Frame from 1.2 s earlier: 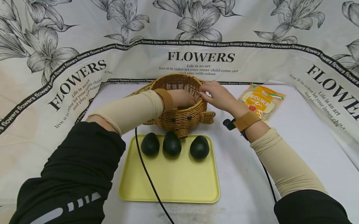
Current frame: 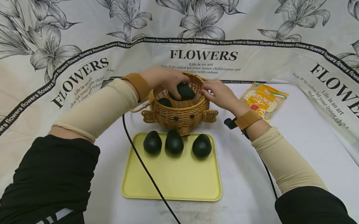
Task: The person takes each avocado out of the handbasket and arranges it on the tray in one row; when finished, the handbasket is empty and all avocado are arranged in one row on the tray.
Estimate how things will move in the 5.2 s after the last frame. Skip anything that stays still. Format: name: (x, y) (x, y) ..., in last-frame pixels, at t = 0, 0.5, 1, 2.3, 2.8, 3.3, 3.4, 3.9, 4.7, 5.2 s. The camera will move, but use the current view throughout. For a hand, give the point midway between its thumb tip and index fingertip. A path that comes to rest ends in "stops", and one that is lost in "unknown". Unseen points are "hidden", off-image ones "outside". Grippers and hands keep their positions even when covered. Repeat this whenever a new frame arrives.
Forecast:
dark green avocado: (185, 92) (177, 88) (160, 88) (149, 100) (147, 102) (144, 105) (144, 106) (141, 112) (138, 119) (137, 121)
left hand: (190, 93) (183, 89) (168, 87) (157, 99) (156, 100) (153, 105) (153, 106) (152, 110) (150, 115) (148, 117)

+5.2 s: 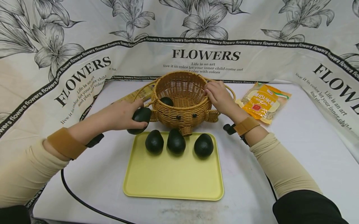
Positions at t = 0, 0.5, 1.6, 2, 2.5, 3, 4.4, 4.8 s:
dark green avocado: (140, 120) (139, 125) (139, 147) (141, 155) (141, 164) (143, 165) (139, 164) (139, 164)
left hand: (151, 116) (151, 120) (151, 143) (153, 151) (150, 161) (152, 162) (148, 128) (163, 99)

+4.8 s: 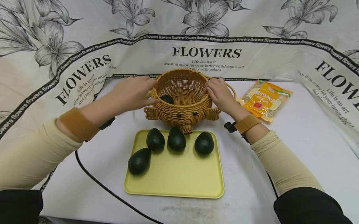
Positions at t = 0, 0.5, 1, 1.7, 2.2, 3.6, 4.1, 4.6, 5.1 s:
left hand: (163, 97) (177, 97) (184, 105) (187, 111) (189, 111) (190, 109) (189, 107) (188, 105) (187, 101)

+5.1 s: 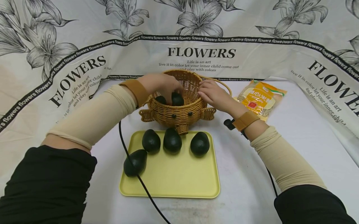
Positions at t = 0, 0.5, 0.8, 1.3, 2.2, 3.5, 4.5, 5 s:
dark green avocado: (177, 99) (176, 96) (174, 94) (173, 92) (172, 92) (172, 97) (173, 103) (173, 109)
left hand: (182, 102) (182, 96) (181, 93) (179, 92) (178, 93) (178, 98) (179, 105) (179, 110)

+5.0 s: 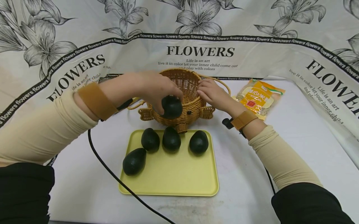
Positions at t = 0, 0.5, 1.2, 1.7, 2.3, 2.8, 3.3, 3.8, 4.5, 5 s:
dark green avocado: (172, 107) (171, 110) (171, 116) (170, 121) (168, 126) (168, 130) (166, 134) (166, 139) (166, 146) (165, 154)
left hand: (178, 109) (177, 112) (176, 118) (175, 123) (174, 127) (174, 131) (172, 134) (172, 139) (172, 146) (172, 153)

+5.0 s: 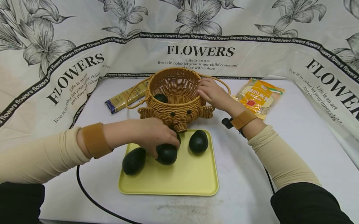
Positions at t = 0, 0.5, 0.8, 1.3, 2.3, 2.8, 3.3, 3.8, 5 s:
dark green avocado: (166, 154) (166, 161) (166, 164) (166, 167) (167, 170) (165, 170) (164, 168) stops
left hand: (173, 153) (172, 160) (172, 163) (172, 167) (172, 170) (173, 171) (180, 155) (183, 120) (172, 110)

